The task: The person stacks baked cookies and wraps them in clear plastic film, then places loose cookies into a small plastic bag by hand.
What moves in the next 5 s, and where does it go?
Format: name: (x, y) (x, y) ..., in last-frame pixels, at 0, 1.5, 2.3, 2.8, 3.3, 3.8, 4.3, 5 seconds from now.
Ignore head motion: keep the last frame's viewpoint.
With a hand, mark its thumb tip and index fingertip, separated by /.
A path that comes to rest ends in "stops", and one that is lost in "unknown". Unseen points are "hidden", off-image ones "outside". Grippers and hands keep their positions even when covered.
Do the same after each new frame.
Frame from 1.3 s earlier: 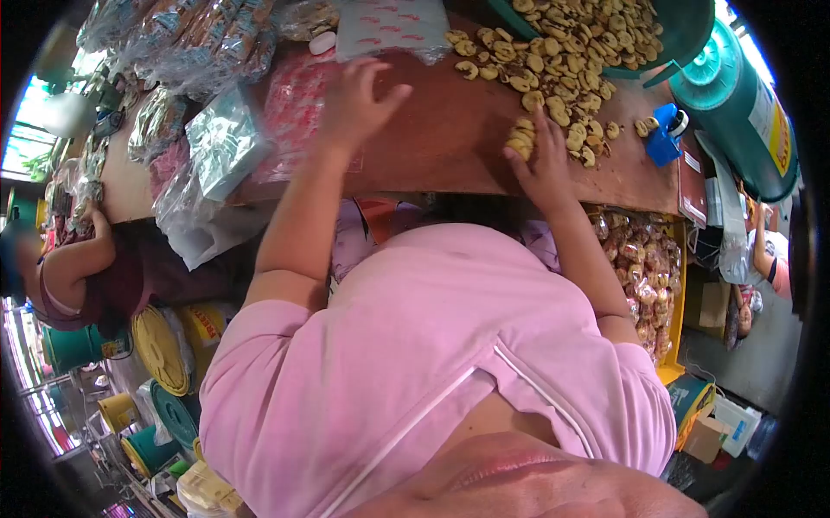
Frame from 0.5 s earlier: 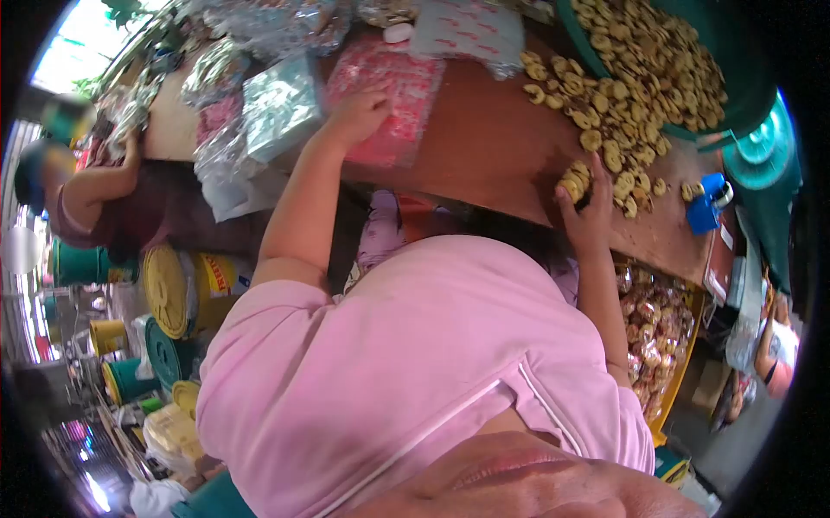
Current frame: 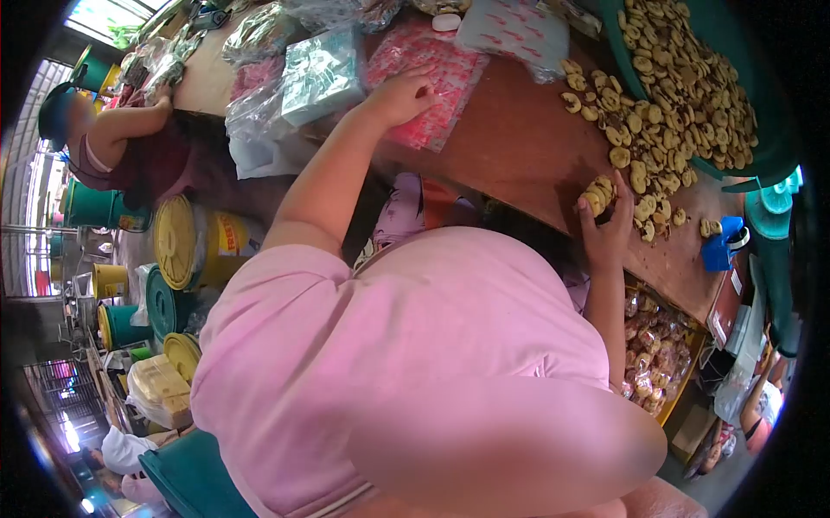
stack of cookies: (598, 196) (576, 180) (574, 178) (571, 175) (570, 177) (569, 179) (568, 182) hidden
clear plastic film sheet: (425, 84) (553, 161) (558, 149) (558, 149) (558, 149) (558, 149) (576, 192) (581, 172)
left hand: (431, 97)/(425, 95) (531, 195)/(546, 146) (557, 198)/(589, 167) (557, 196)/(589, 171) (553, 195)/(595, 161) (552, 197)/(594, 163) (551, 197)/(590, 172) (552, 188)/(586, 157)
right hand: (582, 198)/(616, 171) (559, 192)/(596, 154) (587, 237)/(572, 252) (581, 188)/(576, 190) (553, 187)/(555, 168) (578, 218)/(601, 181) (599, 192)/(603, 189) (558, 181)/(559, 167)

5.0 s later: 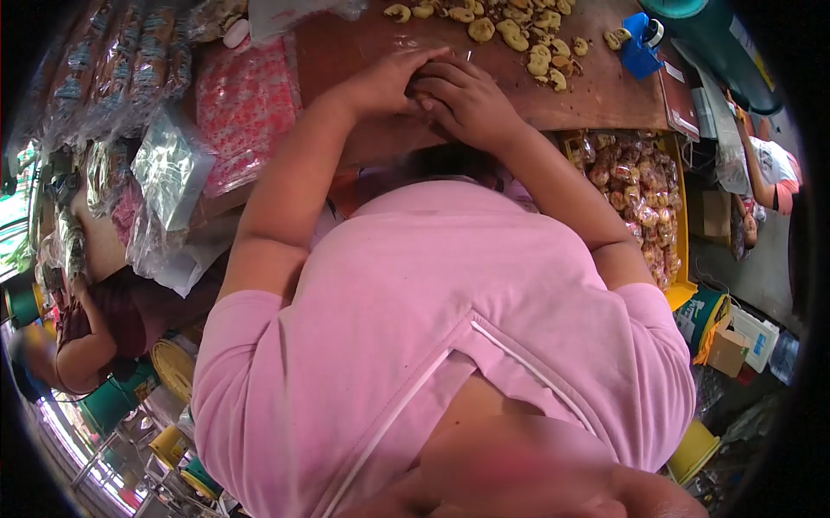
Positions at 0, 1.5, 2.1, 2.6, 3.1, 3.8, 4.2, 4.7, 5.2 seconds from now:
clear plastic film sheet: (454, 67) (415, 83) (425, 69) (427, 68) (442, 82) (454, 93) (443, 97) (440, 101) (437, 109)
left hand: (431, 106)/(444, 54) (402, 93)/(408, 84) (404, 77)/(398, 71) (442, 122)/(423, 76) (429, 107)/(426, 77) (451, 117)/(434, 86) (448, 115)/(434, 84) (452, 115)/(436, 86) (445, 117)/(435, 88)
right hand: (429, 101)/(421, 86) (422, 94)/(425, 80) (430, 105)/(426, 89) (434, 136)/(430, 106) (454, 117)/(442, 81) (477, 145)/(471, 123) (467, 118)/(467, 111) (466, 90)/(468, 65) (477, 131)/(465, 109)

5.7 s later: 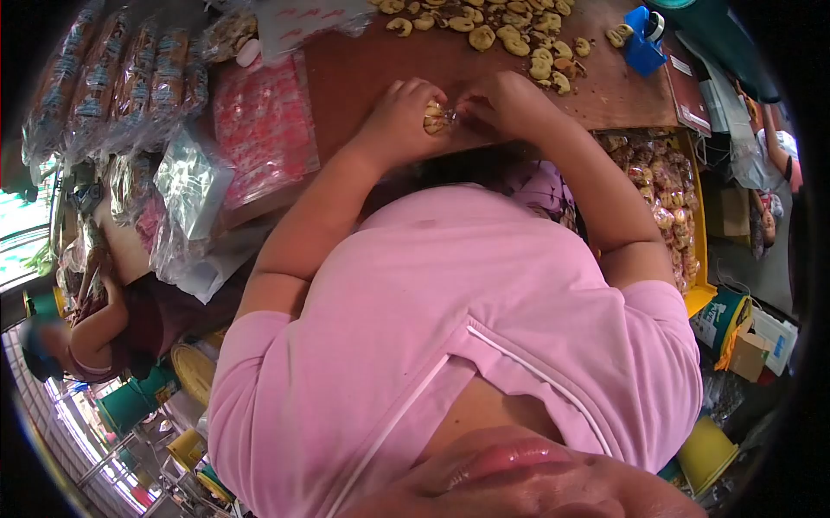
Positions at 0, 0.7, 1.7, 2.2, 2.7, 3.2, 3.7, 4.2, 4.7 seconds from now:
stack of cookies: (436, 118) (438, 118) (448, 118) (433, 116) (451, 109) (477, 104) (511, 109) (533, 100) (539, 60)
clear plastic film sheet: (446, 117) (443, 115) (451, 117) (433, 116) (451, 109) (477, 104) (511, 109) (533, 100) (539, 62)
left hand: (443, 130)/(440, 100) (449, 132)/(434, 92) (458, 122)/(458, 93) (408, 135)/(420, 111) (414, 136)/(452, 111) (441, 124)/(480, 105) (498, 131)/(530, 97) (538, 130)/(540, 90) (563, 58)/(542, 51)
right hand: (468, 108)/(465, 106) (459, 93)/(455, 88) (468, 122)/(459, 112) (466, 137)/(462, 125) (471, 136)/(470, 121) (497, 124)/(494, 112) (614, 86)/(611, 65) (658, 33)/(651, 33) (642, 67)/(642, 70)

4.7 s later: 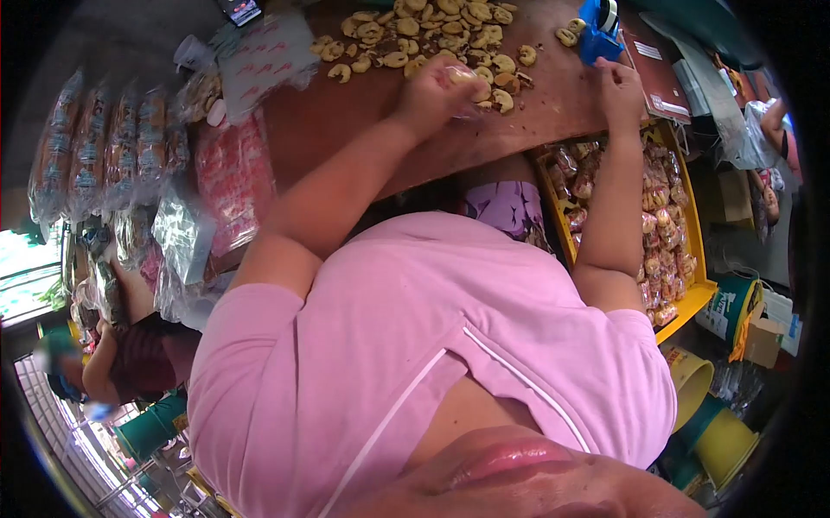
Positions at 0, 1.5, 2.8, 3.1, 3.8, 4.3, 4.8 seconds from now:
stack of cookies: (464, 85) (415, 154) hidden hidden hidden hidden hidden
clear plastic film sheet: (464, 88) (415, 154) hidden hidden hidden hidden hidden
stack of cookies: (571, 32) (571, 32) hidden (546, 57) (571, 75) (547, 56) (511, 16)
left hand: (484, 79)/(470, 73) (364, 142)/(435, 139) (396, 82)/(395, 78) (399, 83)/(399, 79) (387, 75)/(389, 73) stops
right hand: (597, 62)/(600, 66) (429, 181)/(450, 160) (548, 26)/(551, 19) (560, 51)/(554, 40) (566, 79)/(574, 70) (540, 56)/(549, 40) (506, 13)/(519, 6)

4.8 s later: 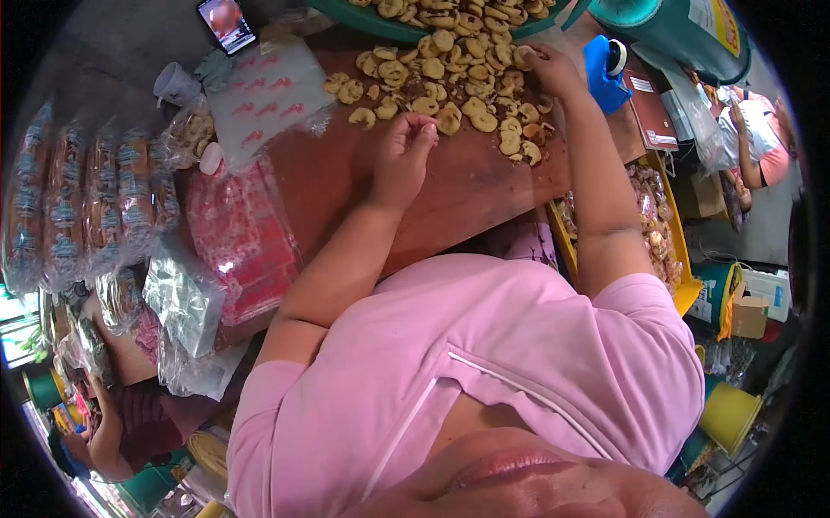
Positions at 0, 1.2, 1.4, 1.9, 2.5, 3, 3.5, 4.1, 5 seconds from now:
stack of cookies: (525, 57) (504, 71) (496, 84) (425, 159) (427, 161) (434, 173) (438, 173) (437, 170) (439, 166)
left hand: (431, 128)/(436, 124) (432, 128)/(437, 124) (431, 128)/(436, 125) (393, 112)/(432, 129) (411, 111)/(432, 131) (425, 120)/(452, 134) (422, 121)/(459, 131) (263, 44)/(242, 29) (243, 122)/(234, 110)
right hand: (521, 54)/(531, 46) (500, 77)/(503, 57) (492, 92)/(494, 66) (433, 180)/(420, 134) (522, 66)/(533, 55) (453, 165)/(443, 136) (436, 195)/(445, 127) (440, 192)/(443, 129) (440, 189)/(445, 131)

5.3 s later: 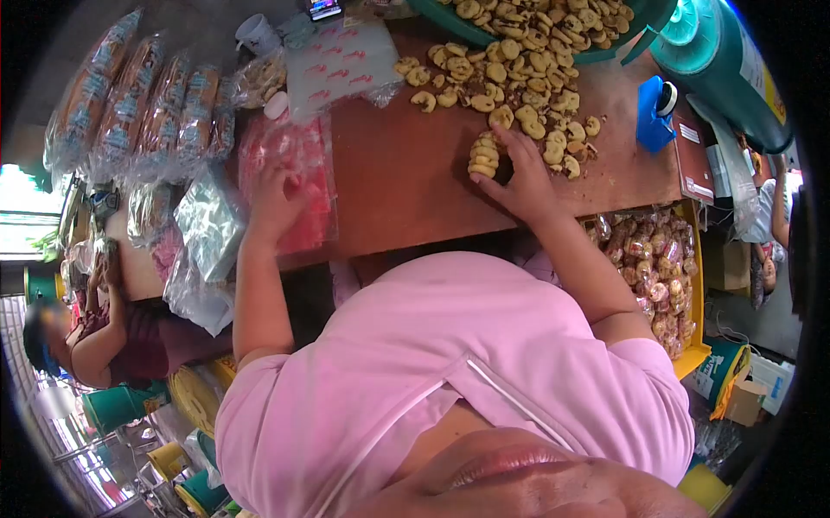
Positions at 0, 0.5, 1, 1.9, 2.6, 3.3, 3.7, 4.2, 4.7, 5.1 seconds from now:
stack of cookies: (485, 157) (502, 157) (518, 153) (466, 186) (461, 188) (447, 190) hidden hidden hidden hidden
clear plastic film sheet: (288, 181) (287, 169) (440, 178) (451, 164) (451, 164) (433, 168) (428, 178) (435, 163) stops
left hand: (304, 185)/(293, 180) (278, 155)/(283, 154) (473, 223)/(472, 184) (462, 214)/(479, 164) (453, 212)/(480, 169) (445, 197)/(467, 149) (408, 209)/(406, 194) (421, 160)/(418, 153) (415, 182)/(407, 171) (419, 195)/(417, 187)
right hand: (480, 176)/(496, 125) (494, 173)/(518, 127) (506, 166)/(539, 126) (483, 218)/(495, 157) (509, 195)/(509, 212) (439, 203)/(436, 179) (429, 188)/(431, 172) (439, 187)/(441, 172) (433, 187)/(438, 173) (437, 181)/(444, 173)

